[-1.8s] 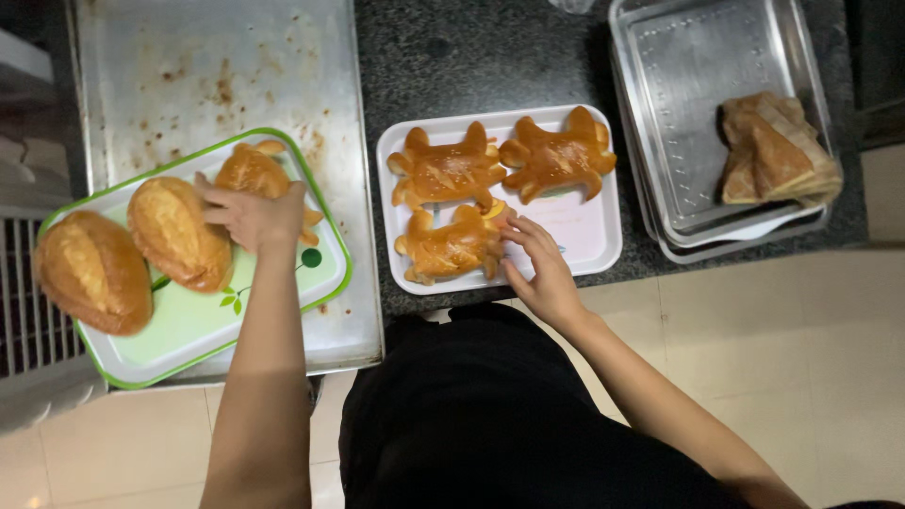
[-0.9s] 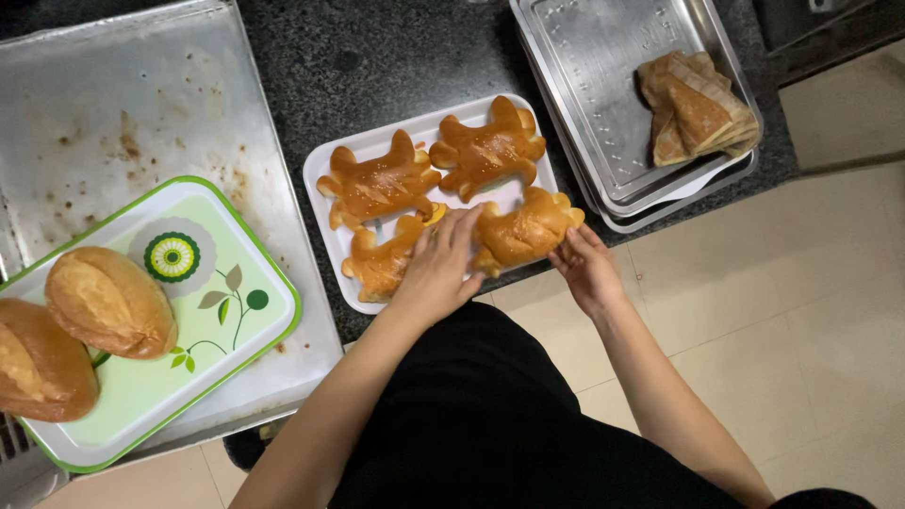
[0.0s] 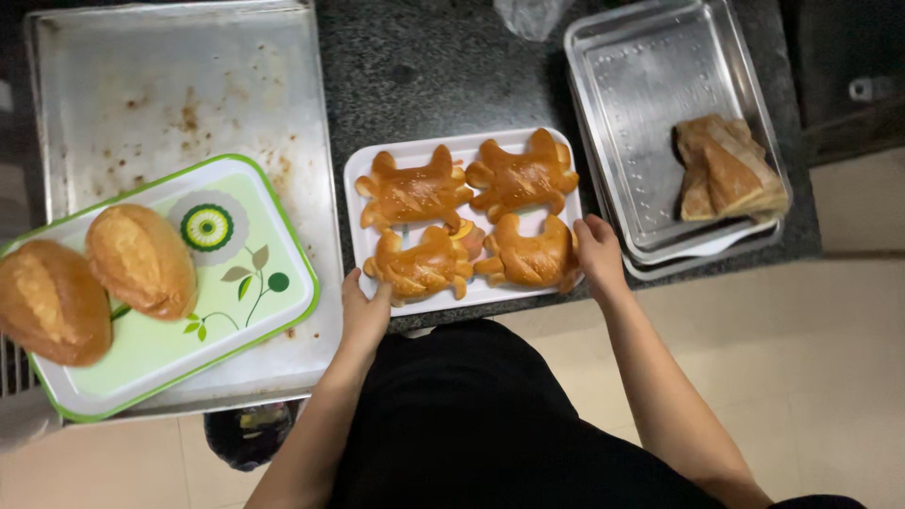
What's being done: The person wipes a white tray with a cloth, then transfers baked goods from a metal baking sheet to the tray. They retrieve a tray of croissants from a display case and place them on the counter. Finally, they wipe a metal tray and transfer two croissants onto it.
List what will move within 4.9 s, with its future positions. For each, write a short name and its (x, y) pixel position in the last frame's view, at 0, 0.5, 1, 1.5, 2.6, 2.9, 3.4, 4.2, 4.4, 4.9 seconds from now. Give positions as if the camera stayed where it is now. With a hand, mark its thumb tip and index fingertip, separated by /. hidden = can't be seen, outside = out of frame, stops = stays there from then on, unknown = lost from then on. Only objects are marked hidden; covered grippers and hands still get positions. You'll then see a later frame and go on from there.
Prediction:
crab-shaped bun: (530, 254) (551, 254) (540, 220) (524, 218) (561, 98) stops
white tray of crab-shaped buns: (462, 221) (489, 223) (479, 192) (461, 191) (457, 83) (501, 58) stops
stainless steel tray: (674, 127) (674, 127) (674, 127) (674, 127) (674, 127) (674, 127) (674, 127) (674, 127) (674, 127) (748, 139)
left hand: (387, 282)/(355, 269) (393, 271)/(370, 266) (393, 239)/(366, 241) (408, 266)/(429, 268) (422, 166)/(425, 168) (365, 237)/(365, 219) (247, 386)/(231, 378) (357, 330)/(347, 309) (435, 319)/(435, 303) (649, 295)/(650, 285)
right hand: (581, 220)/(589, 214) (604, 211)/(592, 212) (589, 186)/(590, 180) (595, 173)/(576, 177) (545, 270)/(545, 250) (516, 267)/(514, 248) (428, 296)/(417, 281) (589, 315)/(593, 300) (683, 316)/(688, 303) (796, 271)/(809, 271)

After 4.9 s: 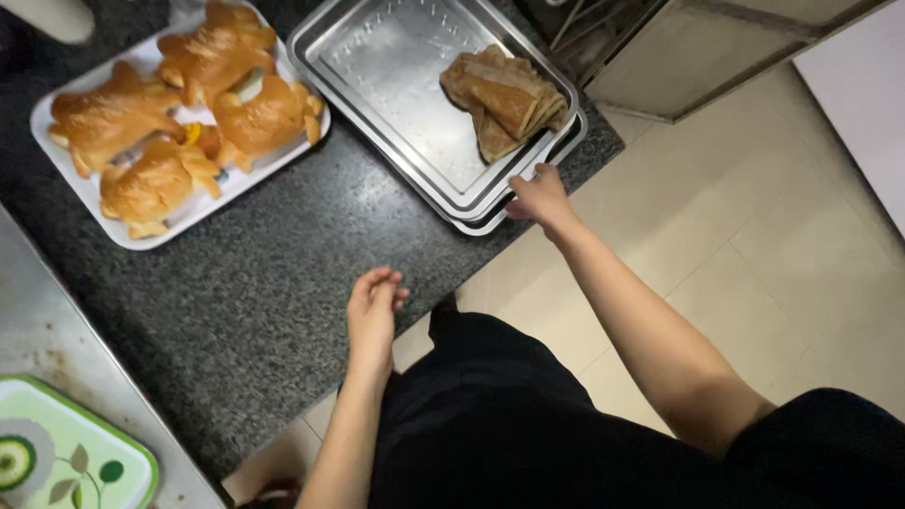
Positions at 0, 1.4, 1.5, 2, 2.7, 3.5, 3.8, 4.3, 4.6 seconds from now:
stainless steel tray: (431, 88) (523, 167) (521, 164) (500, 151) (455, 92) (469, 68) (493, 82) (493, 198) (469, 204)
left hand: (389, 283)/(390, 272) (400, 263)/(402, 257) (402, 259)/(408, 253) (415, 254)/(419, 249) (406, 265)/(411, 259) (401, 259)/(406, 254) (390, 255)/(395, 247) (356, 199)/(380, 211) (352, 224)/(378, 237)
right hand: (516, 179)/(539, 168) (596, 236)/(593, 236) (594, 232)/(589, 232) (569, 224)/(561, 214) (525, 184)/(524, 186) (558, 111)/(557, 110) (593, 144)/(600, 145) (613, 207)/(597, 207) (587, 173)/(605, 138)

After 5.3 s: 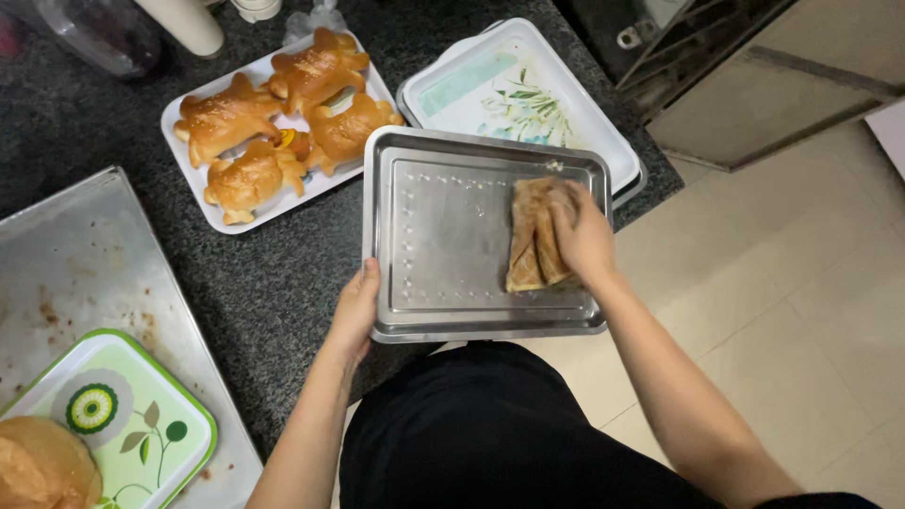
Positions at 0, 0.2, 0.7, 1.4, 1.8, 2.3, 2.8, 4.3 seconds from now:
stainless steel tray: (488, 235) (489, 228) (484, 222) (488, 236) (472, 235) (497, 217) (480, 205) (526, 158)
brown checked cloth: (544, 233) (511, 237) (419, 193) (515, 170) (479, 184) (535, 164) (601, 177) (481, 188)
left hand: (369, 260)/(394, 260) (376, 258)/(396, 258) (398, 264)/(396, 243) (392, 267)/(393, 252) (376, 269)/(375, 250) (410, 257)/(402, 228) (396, 241)/(386, 214) (412, 181)/(425, 169)
right hand: (552, 201)/(568, 178) (537, 221)/(559, 209) (413, 192)/(416, 162) (513, 166)/(523, 142) (464, 194)/(470, 162) (523, 159)/(530, 149) (593, 161)/(599, 155) (454, 221)/(438, 189)

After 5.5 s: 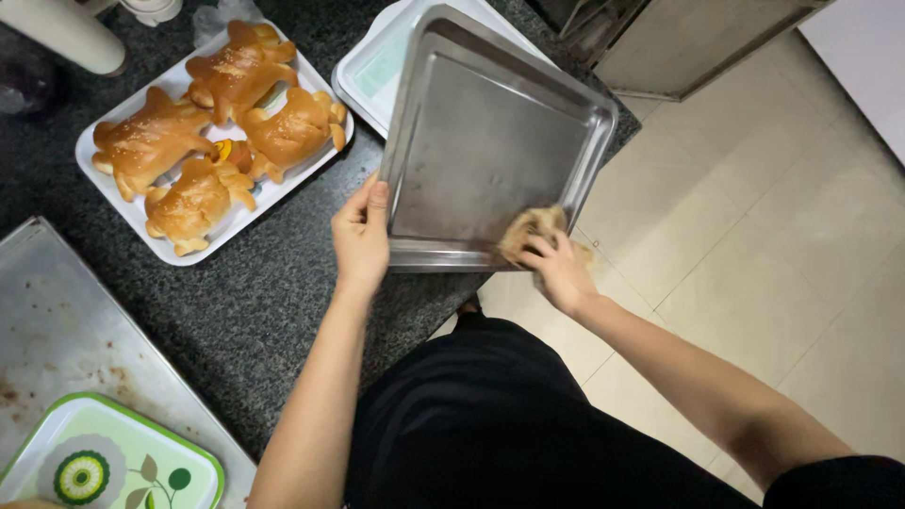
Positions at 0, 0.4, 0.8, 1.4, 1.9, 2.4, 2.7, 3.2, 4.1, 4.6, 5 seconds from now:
stainless steel tray: (488, 148) (464, 158) (448, 162) (436, 156) (473, 163) (487, 133) (488, 122) (495, 128) (476, 113) (494, 123) (378, 185)
brown checked cloth: (540, 239) (583, 223) (450, 234) (517, 121) (553, 209) (601, 269) (573, 251) (644, 264) (616, 221) (654, 246) (642, 208)
left hand: (378, 188)/(383, 173) (351, 209)/(357, 195) (361, 239)/(337, 218) (357, 231)/(336, 205) (383, 231)/(368, 208) (388, 204)/(370, 177) (390, 198)/(370, 168) (389, 200)/(376, 172) (382, 188)/(364, 161) (392, 185)/(372, 156) (281, 268)/(265, 244)
right hand: (541, 274)/(516, 257) (573, 240)/(574, 215) (423, 236)/(409, 206) (533, 100)/(531, 75) (557, 177)/(552, 174) (583, 243)/(583, 217) (562, 231)/(551, 210) (602, 227)/(606, 217) (604, 201)/(592, 174) (596, 235)/(617, 224) (656, 178)/(634, 160)

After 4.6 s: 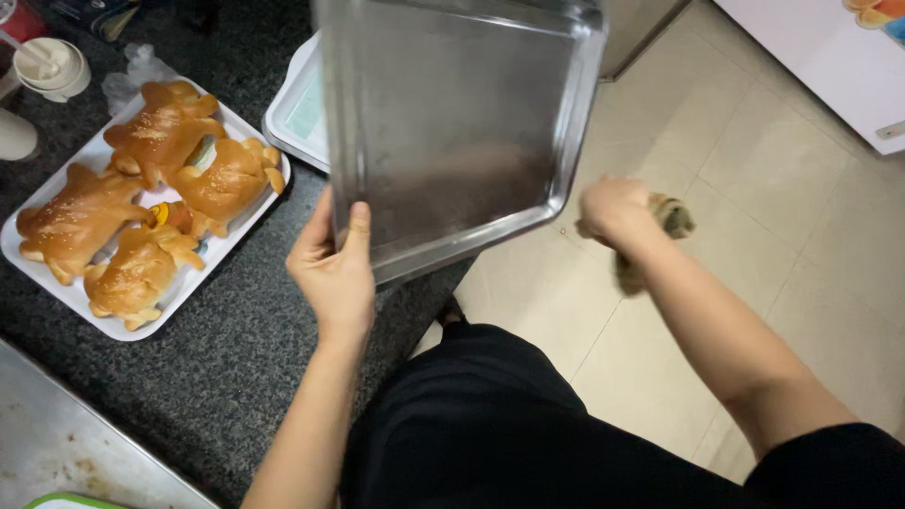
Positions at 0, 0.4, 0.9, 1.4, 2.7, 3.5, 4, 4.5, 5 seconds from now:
stainless steel tray: (455, 127) (346, 207) (355, 336) (367, 364) (370, 313) stops
brown checked cloth: (639, 233) (619, 195) (557, 146) stops
oval bread roll: hidden hidden outside outside outside outside outside outside (261, 449)
left hand: (362, 209)/(337, 182) (258, 314)/(238, 291) (304, 478)/(289, 460) (346, 493)/(322, 491) outside outside outside outside outside
right hand: (580, 232)/(599, 218) (629, 166)/(605, 152) (460, 176)/(453, 155) (426, 272)/(421, 235) outside outside outside outside (257, 446)/(299, 374)

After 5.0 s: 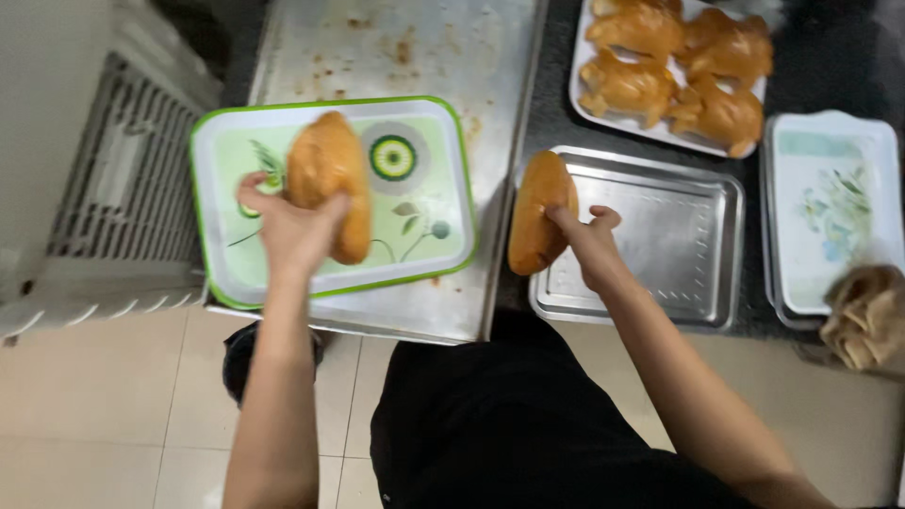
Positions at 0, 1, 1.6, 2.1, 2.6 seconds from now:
oval bread roll: (330, 185) (587, 201) (600, 195) (604, 204) (605, 206)
oval bread roll: (542, 212) (646, 216) (677, 227) (687, 239) (675, 230)
left hand: (342, 194)/(262, 171) (617, 222)/(573, 184) (625, 225)/(581, 182) (629, 232)/(586, 184) (628, 231)/(589, 185)
right hand: (554, 208)/(596, 208) (629, 227)/(682, 213) (661, 244)/(711, 230) (671, 252)/(723, 242) (659, 244)/(708, 233)

